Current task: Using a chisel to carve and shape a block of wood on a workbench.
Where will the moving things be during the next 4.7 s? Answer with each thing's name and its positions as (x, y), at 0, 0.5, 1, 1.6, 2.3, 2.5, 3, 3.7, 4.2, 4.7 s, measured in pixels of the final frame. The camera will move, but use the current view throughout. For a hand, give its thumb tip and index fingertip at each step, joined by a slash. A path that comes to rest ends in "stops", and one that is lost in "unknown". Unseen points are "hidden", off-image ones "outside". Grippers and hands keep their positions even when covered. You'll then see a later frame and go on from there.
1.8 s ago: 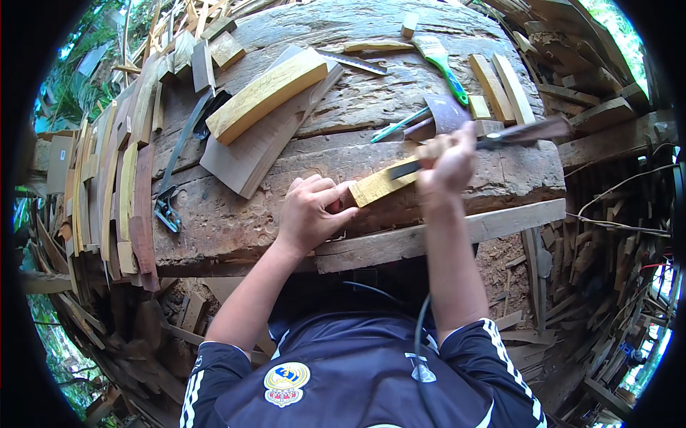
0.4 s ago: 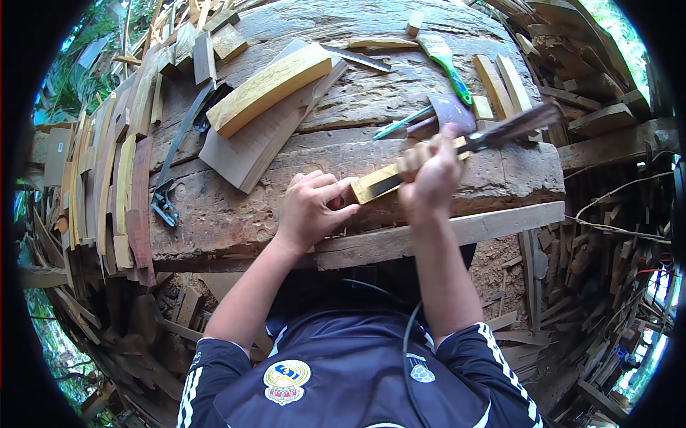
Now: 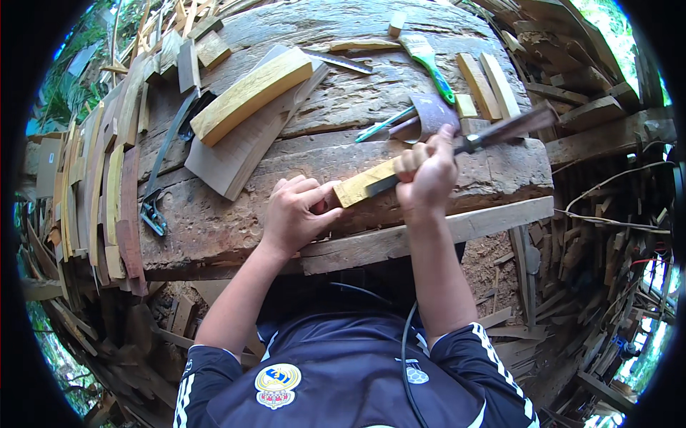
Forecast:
wood-handled chisel: (461, 148) (467, 130) (460, 131) (445, 131) (511, 153) (430, 147) (502, 217) (500, 224) (517, 208) (513, 204)
pale yellow wood block: (388, 174) (387, 174) (386, 175) (391, 172) (398, 170) (390, 171) (359, 174) (381, 153) (380, 149) (375, 151)
left hand: (338, 212)/(336, 189) (336, 212)/(334, 189) (339, 212)/(335, 189) (338, 212)/(334, 189) (340, 210)/(336, 187) (332, 209)/(331, 185) (306, 199)/(297, 165) (351, 158)/(353, 150) (351, 155)/(363, 138) (342, 162)/(354, 143)
right hand: (455, 126)/(438, 158) (461, 109)/(443, 138) (453, 111)/(435, 141) (441, 113)/(426, 147) (504, 131)/(487, 155) (432, 129)/(417, 160) (500, 190)/(476, 198) (453, 185)/(455, 178) (460, 176)/(461, 170) (449, 182)/(451, 175)

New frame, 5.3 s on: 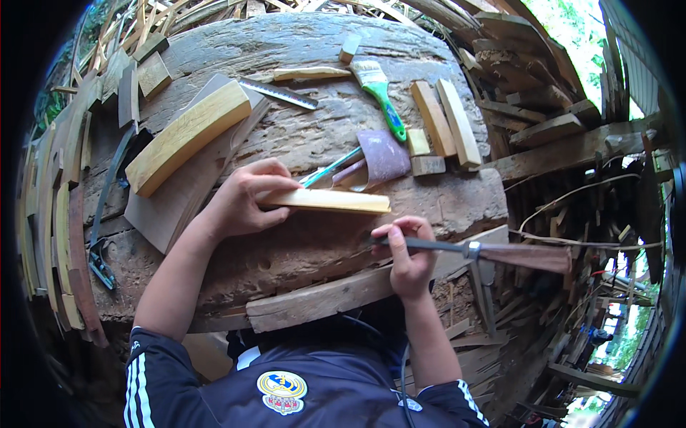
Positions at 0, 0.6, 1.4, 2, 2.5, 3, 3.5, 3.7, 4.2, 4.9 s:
wood-handled chisel: (463, 248) (457, 255) (482, 222) (483, 218) (476, 215) (496, 212) (500, 198) (499, 197) (497, 202) (490, 207)
pale yellow wood block: (325, 200) (323, 201) (332, 203) (340, 203) (340, 206) (356, 216) stops
left hand: (282, 213)/(300, 190) (288, 206)/(300, 186) (303, 213)/(317, 189) (303, 213)/(319, 189) (308, 217)/(325, 193) (313, 234)/(344, 208) (316, 240)/(337, 213) (317, 243)/(337, 216) (314, 238)/(331, 213) (318, 236)/(333, 212)
right hand: (395, 228)/(397, 224) (403, 223)/(403, 219) (428, 198)/(438, 207) (425, 195)/(430, 205) (422, 196)/(428, 205) (447, 198)/(452, 198) (519, 177)/(497, 195) (514, 176)/(496, 189) (514, 183)/(496, 196) (505, 187)/(488, 198)

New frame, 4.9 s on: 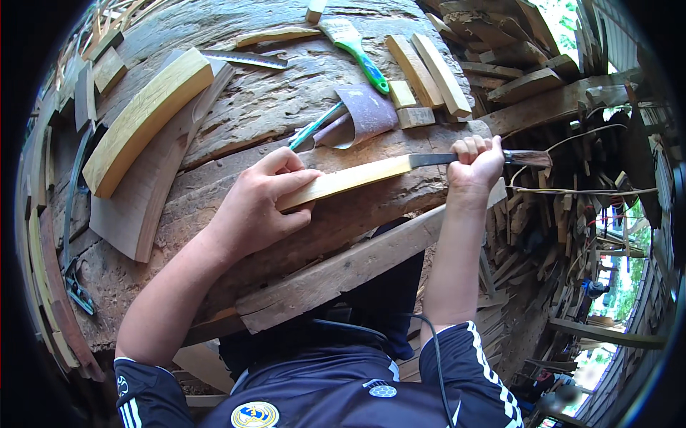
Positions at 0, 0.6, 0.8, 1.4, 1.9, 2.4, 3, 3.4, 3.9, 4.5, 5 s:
wood-handled chisel: (485, 157) (476, 155) (461, 153) (484, 155) (475, 158) (470, 158) (452, 153) (449, 152) (469, 161) (438, 158) (439, 156)
pale yellow wood block: (344, 181) (342, 181) (347, 180) (345, 180) (354, 180) (370, 176) (363, 181) stops
left hand: (304, 209)/(317, 179) (303, 210)/(317, 177) (305, 209)/(319, 177) (309, 208)/(323, 175) (310, 209)/(325, 177) (313, 214)/(303, 193) (308, 205)/(294, 193) (314, 206)/(295, 195) stops
right hand: (497, 136)/(483, 148) (494, 132)/(477, 147) (479, 126)/(462, 143) (501, 135)/(483, 149) (486, 131)/(467, 147) (489, 133)/(473, 148) (479, 127)/(460, 146) (477, 124)/(453, 145) (494, 135)/(472, 152) (471, 128)/(446, 149) (469, 126)/(442, 149)

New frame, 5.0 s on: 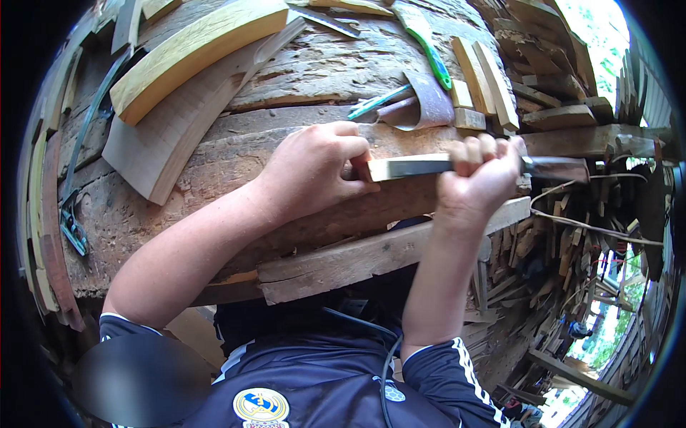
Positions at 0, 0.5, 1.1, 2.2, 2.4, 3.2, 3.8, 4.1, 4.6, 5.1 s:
wood-handled chisel: (495, 164) (521, 190) (541, 204) (530, 201) (510, 198) (536, 202) (528, 186) (515, 176) (515, 182) (514, 188)
pale yellow wood block: (428, 167) (432, 174) (430, 185) (424, 185) (426, 187) (428, 187) (426, 185) (426, 186) (426, 186) (436, 187)
left hand: (368, 184)/(354, 169) (370, 190)/(365, 165) (354, 209)/(367, 177) (348, 207)/(365, 176) (351, 206)/(368, 176) (349, 207)/(373, 175) (352, 208)/(371, 177) (353, 206)/(369, 176) (359, 203)/(375, 174) (369, 205)/(386, 177)
right hand: (526, 144)/(501, 158) (546, 173)/(525, 183) (558, 189)/(541, 195) (552, 188)/(533, 194) (535, 183)/(515, 189) (553, 190)/(537, 197) (548, 173)/(532, 180) (539, 159)/(520, 170) (539, 165)/(519, 176) (536, 167)/(515, 178)

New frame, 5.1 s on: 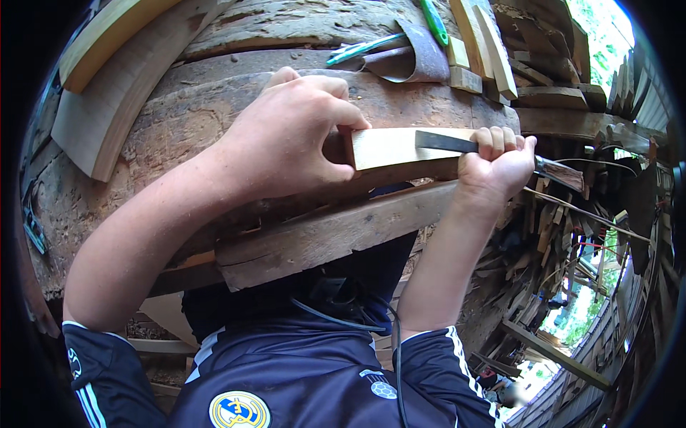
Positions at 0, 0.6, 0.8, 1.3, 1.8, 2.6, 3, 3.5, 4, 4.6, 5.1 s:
wood-handled chisel: (508, 155) (471, 131) (529, 170) (521, 180) (511, 163) (485, 162) (518, 175) (485, 142) (467, 125) (501, 182) (514, 196)
left hand: (340, 166)/(361, 133) (332, 166)/(362, 112) (339, 165)/(366, 113) (329, 159)/(362, 114) (333, 158)/(362, 116) (340, 165)/(365, 115) (339, 161)/(365, 116) (338, 162)/(366, 113) (338, 165)/(363, 110) (350, 177)/(367, 137) (326, 160)/(350, 129)
right hand: (533, 135)/(511, 143) (507, 110)/(479, 124) (547, 153)/(530, 159) (545, 164)/(525, 172) (536, 148)/(515, 153) (520, 142)/(494, 153) (540, 160)/(522, 167) (519, 119)/(494, 132) (506, 104)/(482, 119) (524, 174)/(512, 179) (537, 193)/(523, 193)

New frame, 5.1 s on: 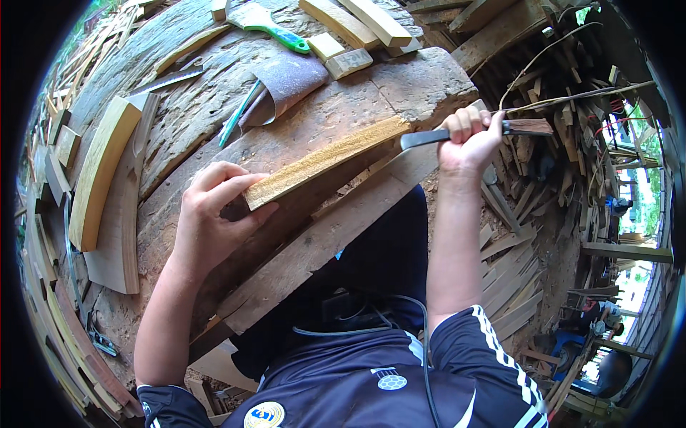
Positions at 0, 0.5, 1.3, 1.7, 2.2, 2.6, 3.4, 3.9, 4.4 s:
wood-handled chisel: (482, 129) (485, 112) (459, 105) (454, 104) (472, 108) (467, 103) (437, 101) (445, 111) (418, 118)
left hand: (264, 210)/(263, 179) (261, 213)/(261, 185) (259, 216)/(265, 185) (258, 217)/(264, 183) (264, 214)/(269, 179) (262, 208)/(269, 177) (273, 208)/(274, 179) stops
right hand: (506, 111)/(487, 122) (513, 90)/(489, 107) (487, 72)/(467, 97) (481, 70)/(460, 97) (491, 77)/(471, 104) (488, 69)/(468, 97) (460, 66)/(437, 98) (460, 75)/(440, 105) (440, 77)/(414, 112)

